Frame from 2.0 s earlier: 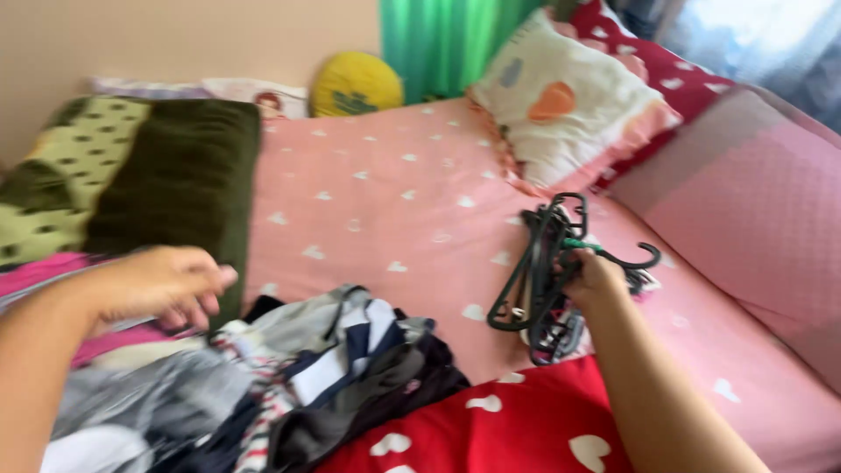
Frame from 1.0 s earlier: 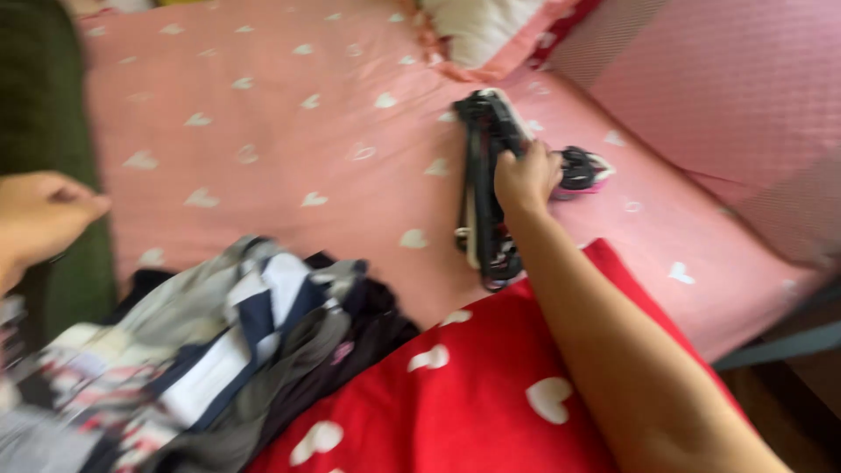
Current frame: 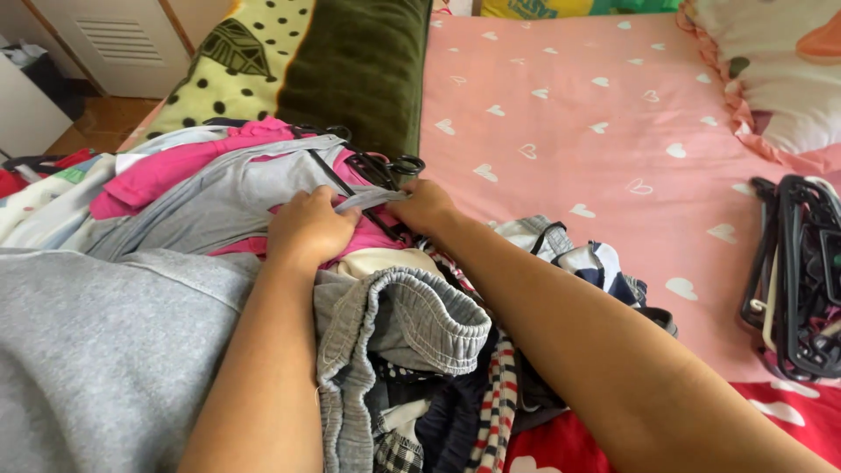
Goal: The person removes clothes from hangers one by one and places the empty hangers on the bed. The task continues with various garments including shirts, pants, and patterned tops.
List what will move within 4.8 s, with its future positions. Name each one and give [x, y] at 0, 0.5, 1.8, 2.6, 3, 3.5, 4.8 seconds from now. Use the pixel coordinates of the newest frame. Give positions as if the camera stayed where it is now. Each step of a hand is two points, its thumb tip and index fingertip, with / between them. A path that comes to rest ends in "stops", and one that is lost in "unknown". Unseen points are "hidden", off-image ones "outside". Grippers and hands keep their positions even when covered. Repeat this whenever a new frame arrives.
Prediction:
black hanger with green clip: [808, 273] [808, 273] [808, 273] [808, 273] [808, 273] [808, 273] outside
stack of plastic hangers: [804, 279] [804, 279] [804, 279] [804, 279] [804, 279] [804, 279] outside
gray tank top: [236, 200] [246, 116] [376, 272] [398, 244] [419, 274] stops
black plastic hanger: [352, 187] [361, 43] [483, 266] [821, 123] outside outside outside
left hand: [360, 208]/[335, 203] [361, 171]/[357, 155] [403, 101]/[409, 117] [635, 299]/[608, 256] [692, 276]/[679, 261] [768, 290]/[756, 278] outside
right hand: [383, 207]/[395, 191] [409, 106]/[405, 103] [498, 285]/[488, 262] [745, 157]/[736, 148] outside/[819, 197] outside/[840, 270] outside

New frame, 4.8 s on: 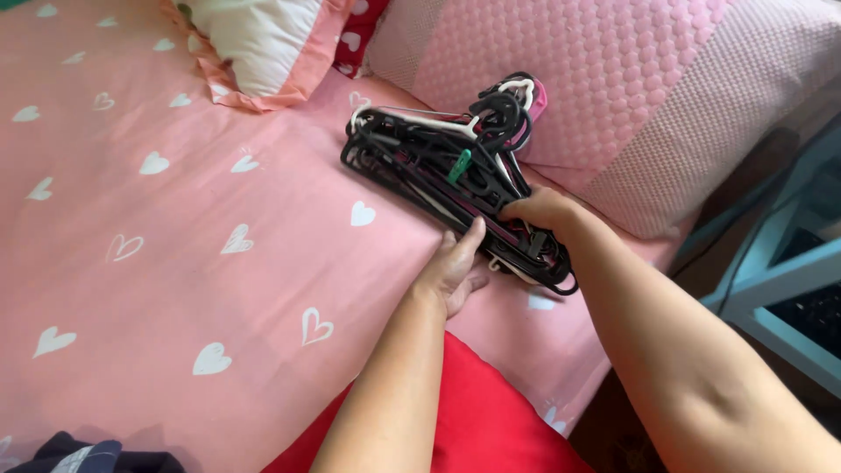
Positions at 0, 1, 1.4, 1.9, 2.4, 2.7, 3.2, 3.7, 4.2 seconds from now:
stack of plastic hangers: [463, 181] [414, 173] stops
left hand: [487, 204]/[449, 228] outside outside unknown
right hand: [487, 223]/[507, 208] outside outside unknown

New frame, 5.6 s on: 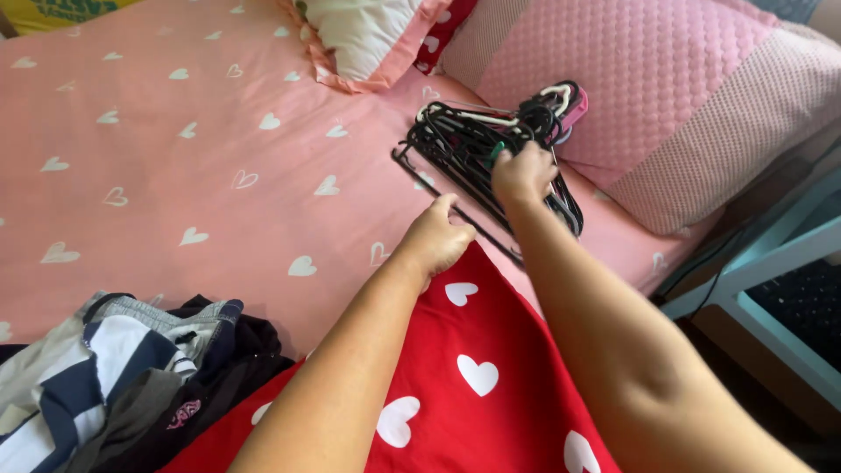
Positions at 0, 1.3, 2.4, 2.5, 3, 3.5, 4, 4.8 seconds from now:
pink plastic hanger: hidden outside outside outside outside outside outside [350, 59]
left hand: [476, 233]/[458, 199] outside unknown
right hand: [501, 151]/[519, 151] outside outside outside outside outside outside [386, 40]/[369, 52]

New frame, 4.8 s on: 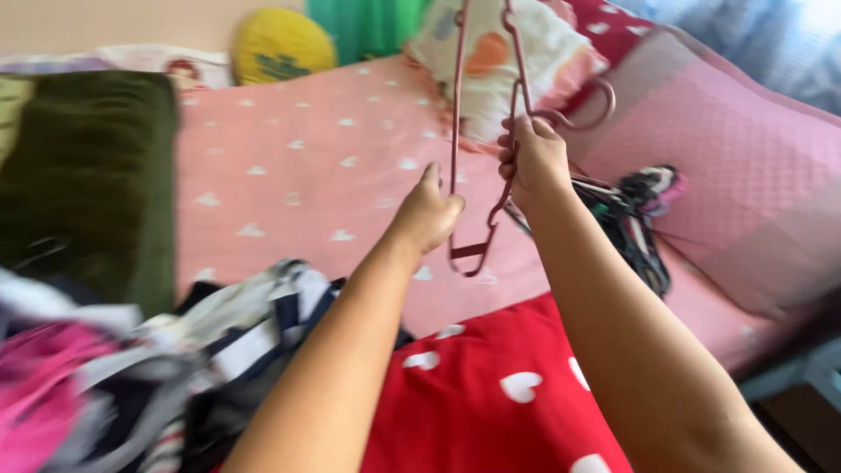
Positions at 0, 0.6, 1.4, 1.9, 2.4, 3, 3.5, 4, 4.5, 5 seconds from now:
pink plastic hanger: [493, 125] [546, 234] hidden hidden hidden hidden hidden [525, 225] stops
black plastic hanger: outside outside outside outside outside outside outside outside [458, 144] [542, 246]
left hand: [457, 203]/[433, 166] [536, 254]/[519, 228] [73, 371]/[95, 340] outside outside outside outside [17, 371]/[24, 327] [473, 209]/[454, 170] [528, 254]/[512, 227]
right hand: [521, 115]/[505, 122] [585, 212]/[595, 214] [101, 275]/[127, 267] [57, 209]/[56, 196] [165, 315]/[161, 297] outside [16, 220]/[10, 231] [87, 45]/[76, 86] [489, 147]/[487, 150] [572, 243]/[576, 242]

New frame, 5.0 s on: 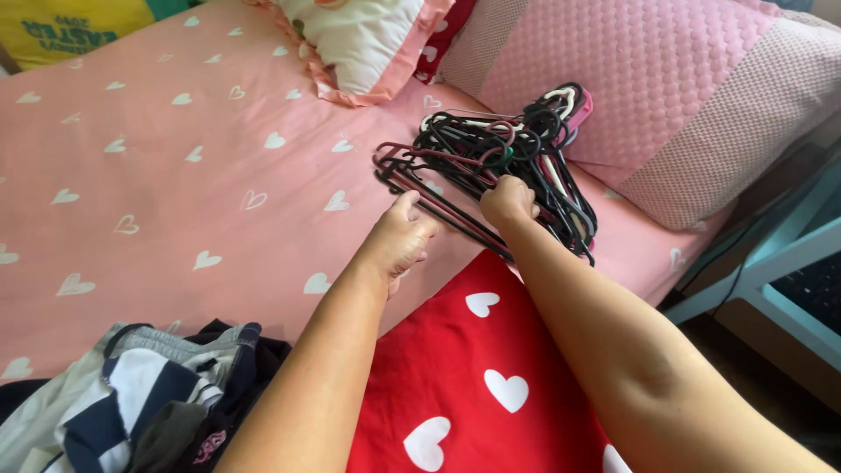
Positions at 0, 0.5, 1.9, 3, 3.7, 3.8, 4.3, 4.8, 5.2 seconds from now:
left hand: [438, 231]/[417, 197] outside unknown
right hand: [491, 192]/[494, 189] [144, 219]/[142, 198] unknown

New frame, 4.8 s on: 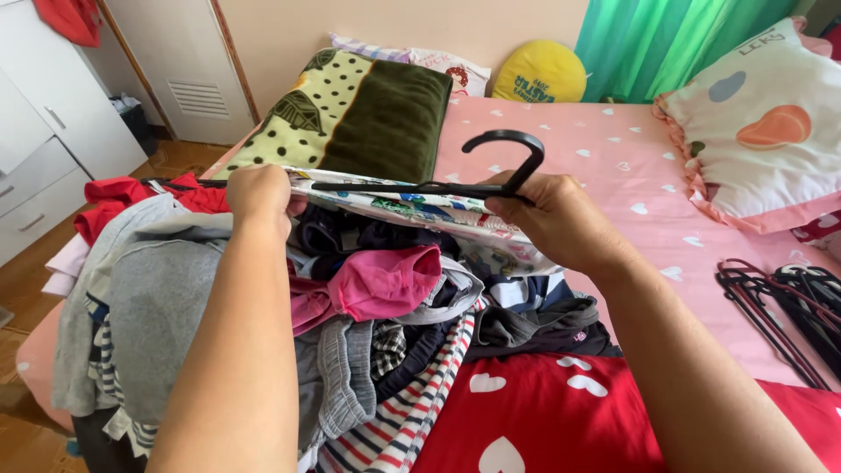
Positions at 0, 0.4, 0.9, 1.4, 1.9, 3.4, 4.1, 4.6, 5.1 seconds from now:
white patterned shirt: [427, 217] [416, 223] [362, 164] [386, 262] [365, 259] stops
black hanger with thick hook: [467, 192] [459, 183] [593, 88] [397, 158] [742, 192] hidden hidden hidden hidden
left hand: [276, 175]/[288, 171] [276, 193]/[283, 192] [237, 149]/[232, 121] [341, 227]/[349, 220] [540, 167]/[542, 130] [328, 191]/[305, 185] [305, 187]/[253, 184] [310, 185]/[285, 179] [313, 183]/[292, 187]
right hand: [491, 203]/[479, 197] [490, 192]/[486, 201] [623, 85]/[620, 73] [460, 126]/[440, 120] [785, 172]/[778, 172] [400, 164]/[409, 150] [345, 282]/[346, 272] [341, 284]/[342, 273] [345, 286]/[349, 276]

